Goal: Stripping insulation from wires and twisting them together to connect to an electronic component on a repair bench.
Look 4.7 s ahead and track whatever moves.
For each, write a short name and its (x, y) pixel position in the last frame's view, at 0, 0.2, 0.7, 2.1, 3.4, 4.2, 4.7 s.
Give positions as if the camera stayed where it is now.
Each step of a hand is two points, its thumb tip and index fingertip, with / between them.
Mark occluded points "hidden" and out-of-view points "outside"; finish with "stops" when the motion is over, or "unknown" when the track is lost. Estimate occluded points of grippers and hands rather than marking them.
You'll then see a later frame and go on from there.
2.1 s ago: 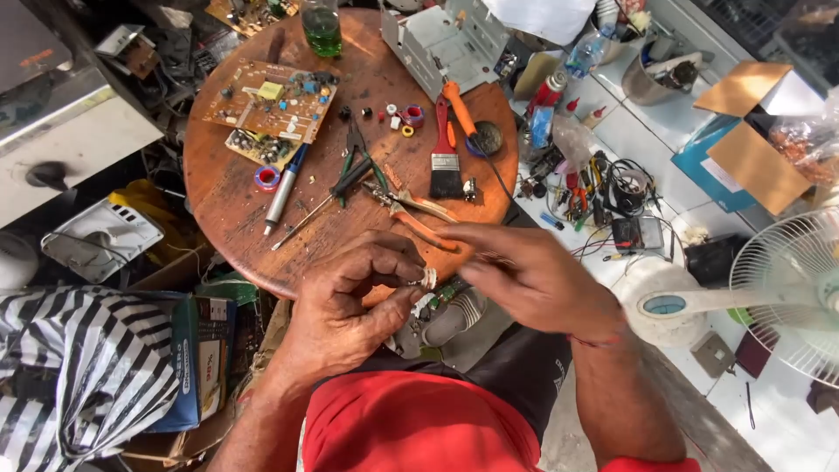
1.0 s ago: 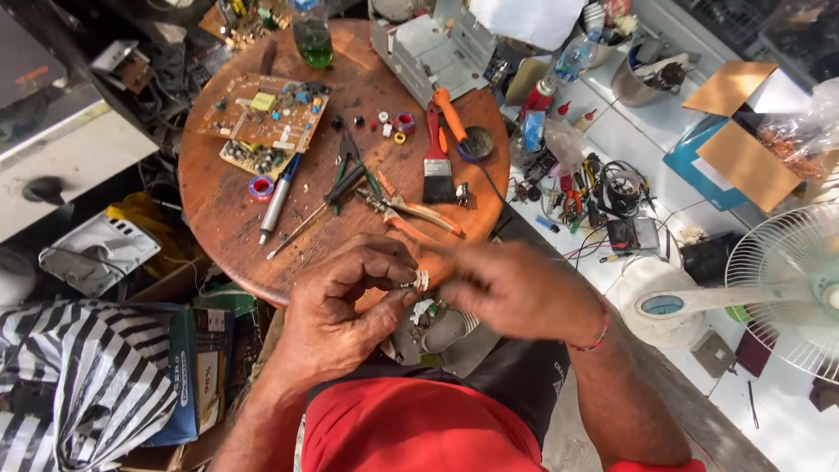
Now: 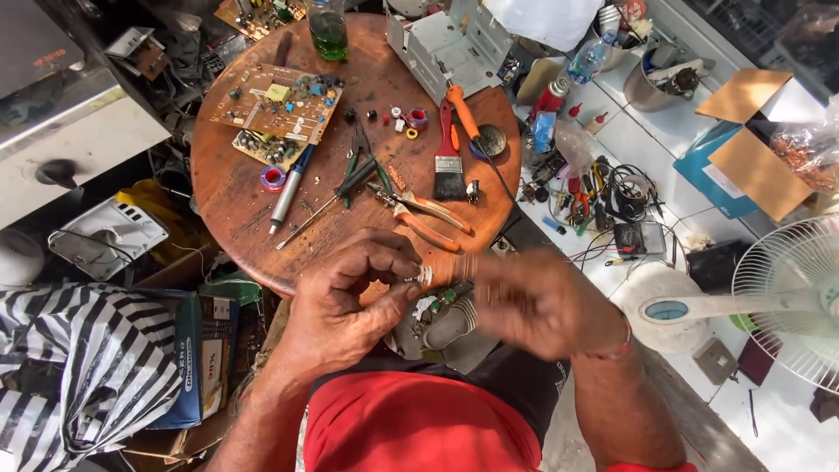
small white coil bobbin: (425, 275) (424, 271) (425, 275) (437, 272) (444, 274) (416, 269) (392, 263)
bundle of copper wire: hidden hidden hidden hidden (503, 266) (482, 242) (467, 266)
left hand: (415, 286)/(411, 282) (416, 283)/(410, 276) (416, 287)/(412, 281) (435, 288)/(426, 278) (434, 289)/(431, 280) (418, 283)/(415, 253) (424, 260)/(416, 236)
right hand: (474, 315)/(460, 265) (457, 363)/(415, 320) (442, 318)/(422, 291) (455, 284)/(432, 255) (477, 270)/(472, 269) (448, 237)/(441, 240) (485, 235)/(437, 251)

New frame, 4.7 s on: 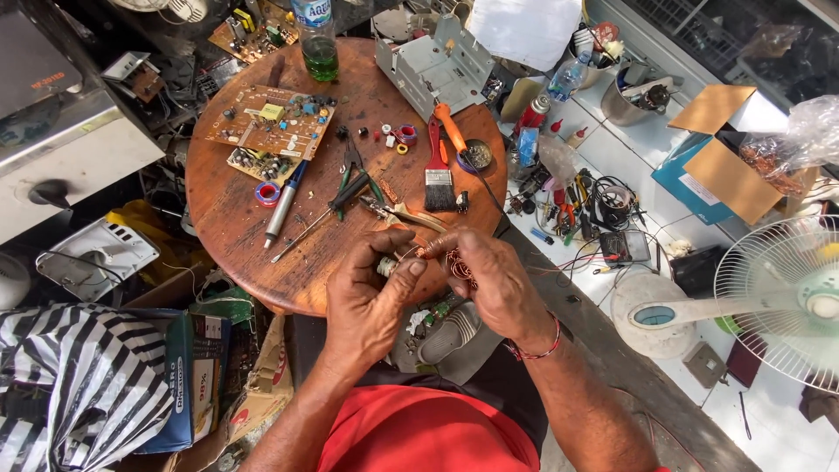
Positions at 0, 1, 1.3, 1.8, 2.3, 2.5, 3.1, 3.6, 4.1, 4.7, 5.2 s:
small white coil bobbin: (387, 266) (408, 275) (411, 274) (408, 277) (420, 285) (414, 269) (427, 273) (428, 280) (428, 271) (411, 245) (422, 263)
bundle of copper wire: (459, 267) (441, 260) (447, 258) (462, 280) (462, 287) (457, 247) (435, 271) (441, 272) hidden hidden hidden
left hand: (417, 262)/(409, 240) (443, 262)/(447, 236) (444, 263)/(446, 234) (442, 278)/(445, 266) (450, 280)/(458, 276) (442, 255)/(449, 254) (421, 275)/(426, 261) (425, 281)/(430, 265) (423, 277)/(432, 259) (395, 255)/(406, 235) (412, 269)/(420, 253)
right hand: (474, 236)/(430, 254) (459, 238)/(442, 249) (458, 227)/(451, 255) (475, 240)/(452, 274) (465, 235)/(450, 244) (440, 249)/(424, 235) (428, 238)/(412, 235) (447, 249)/(437, 261) (461, 239)/(452, 242) (430, 300)/(418, 299) (463, 259)/(433, 238)

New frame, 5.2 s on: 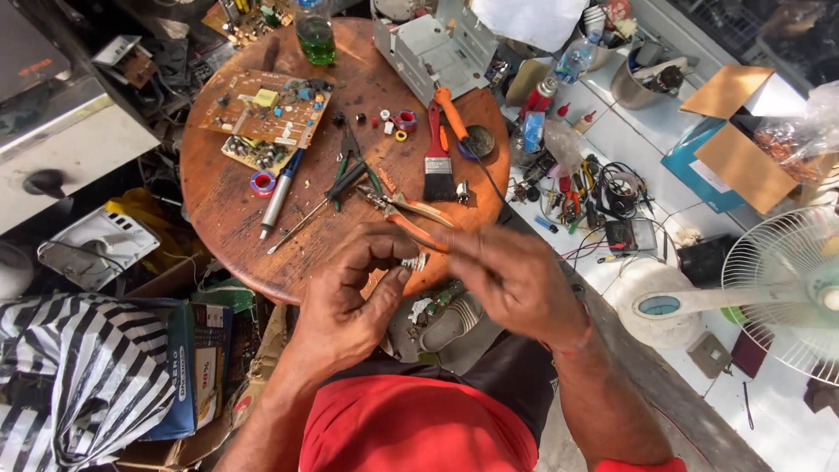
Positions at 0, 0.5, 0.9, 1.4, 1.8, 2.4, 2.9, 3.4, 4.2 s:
bundle of copper wire: hidden hidden hidden hidden hidden hidden hidden (415, 319) (484, 273)
left hand: (405, 267)/(414, 250) (395, 263)/(406, 247) (401, 260)/(412, 244) (413, 261)/(422, 246) (404, 257)/(412, 244) (397, 266)/(404, 249) (392, 270)/(398, 253) (392, 281)/(405, 259) (420, 271)/(426, 256)
right hand: (459, 256)/(428, 234) (424, 323)/(404, 308) (448, 324)/(413, 300) (435, 292)/(410, 280) (430, 338)/(408, 319) (434, 315)/(412, 283) (427, 313)/(401, 280) (445, 360)/(412, 318) (445, 282)/(439, 276)

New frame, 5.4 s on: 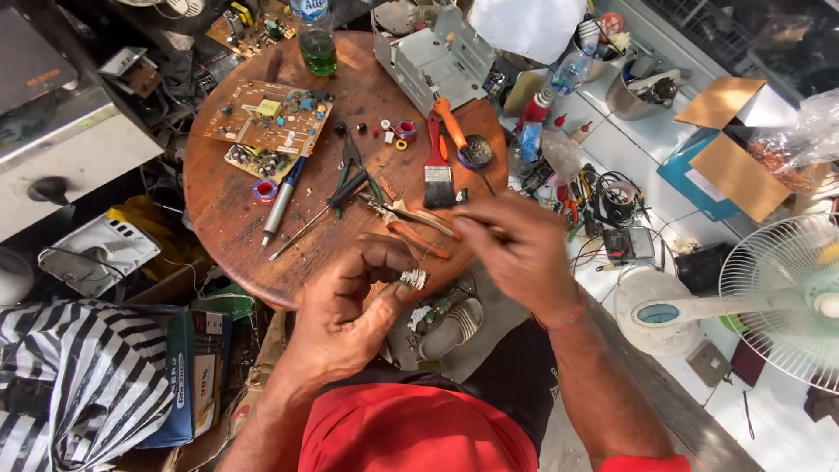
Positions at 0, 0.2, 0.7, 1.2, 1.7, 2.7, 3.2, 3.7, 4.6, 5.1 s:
small white coil bobbin: (414, 279) (397, 257) (407, 272) (407, 261) (416, 266) (420, 285) (374, 234) (386, 249) (397, 242) (397, 248)
bundle of copper wire: hidden hidden hidden hidden hidden hidden hidden (441, 320) (488, 252) (442, 269)
left hand: (401, 284)/(407, 266) (386, 268)/(390, 254) (396, 281)/(403, 263) (394, 267)/(403, 252) (405, 269)/(411, 257) (408, 288)/(410, 275) (369, 243)/(365, 228) (377, 255)/(378, 241) (386, 254)/(388, 239) (387, 259)/(383, 253)
right hand: (457, 221)/(455, 215) (418, 350)/(396, 347) (454, 234)/(440, 211) (432, 347)/(400, 324) (429, 326)/(419, 292) (440, 261)/(428, 222) (420, 366)/(411, 352) (427, 331)/(427, 325) (461, 250)/(453, 233) (416, 269)/(403, 257)

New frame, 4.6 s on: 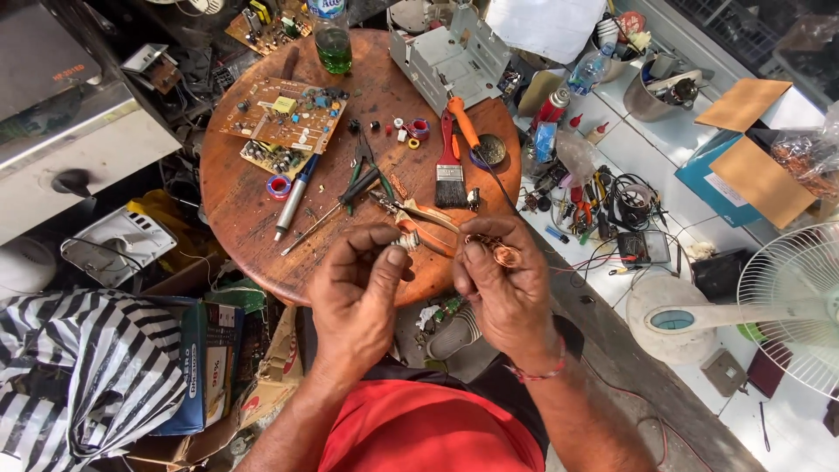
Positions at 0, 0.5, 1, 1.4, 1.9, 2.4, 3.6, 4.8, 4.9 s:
small white coil bobbin: (408, 241) (407, 247) (405, 251) (409, 251) (412, 254) (414, 262) (420, 258) (426, 275) (438, 291)
bundle of copper wire: (499, 253) (452, 269) (460, 299) (464, 287) (473, 284) (477, 289) (476, 298) (481, 279) (479, 272)
left hand: (396, 253)/(398, 238) (397, 258)/(393, 251) (388, 262)/(389, 259) (394, 253)/(396, 246) (403, 265)/(398, 253) (410, 272)/(397, 267) (411, 263)/(415, 259) (409, 269)/(420, 274) (426, 285)/(428, 287)
right hand: (471, 251)/(464, 233) (426, 268)/(413, 256) (417, 273)/(406, 273) (425, 265)/(417, 266) (431, 264)/(423, 263) (432, 270)/(427, 269) (443, 268)/(438, 267) (446, 256)/(439, 256) (446, 249)/(439, 250)

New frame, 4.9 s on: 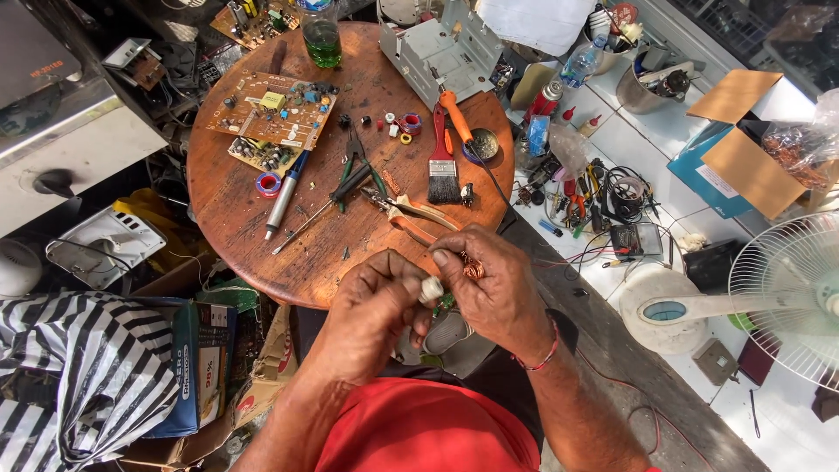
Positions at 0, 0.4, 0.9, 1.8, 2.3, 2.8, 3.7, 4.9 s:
small white coil bobbin: (431, 288) (401, 247) (420, 258) (367, 228) (350, 215) (337, 218) stops
bundle of copper wire: (472, 269) (469, 306) (508, 293) (553, 327) (477, 326) (433, 324) (420, 299) hidden
left hand: (419, 282)/(421, 284) (388, 261)/(385, 254) (415, 279)/(413, 272) (363, 247)/(354, 229) (353, 218)/(347, 211) (360, 294)/(368, 254) (390, 275)/(423, 262) (316, 264)/(392, 255)
right hand: (439, 245)/(431, 247) (438, 285)/(425, 289) (462, 276)/(454, 282) (505, 319)/(494, 323) (487, 292)/(479, 292) (408, 323)/(414, 320) (429, 294)/(432, 265) (393, 279)/(388, 265)

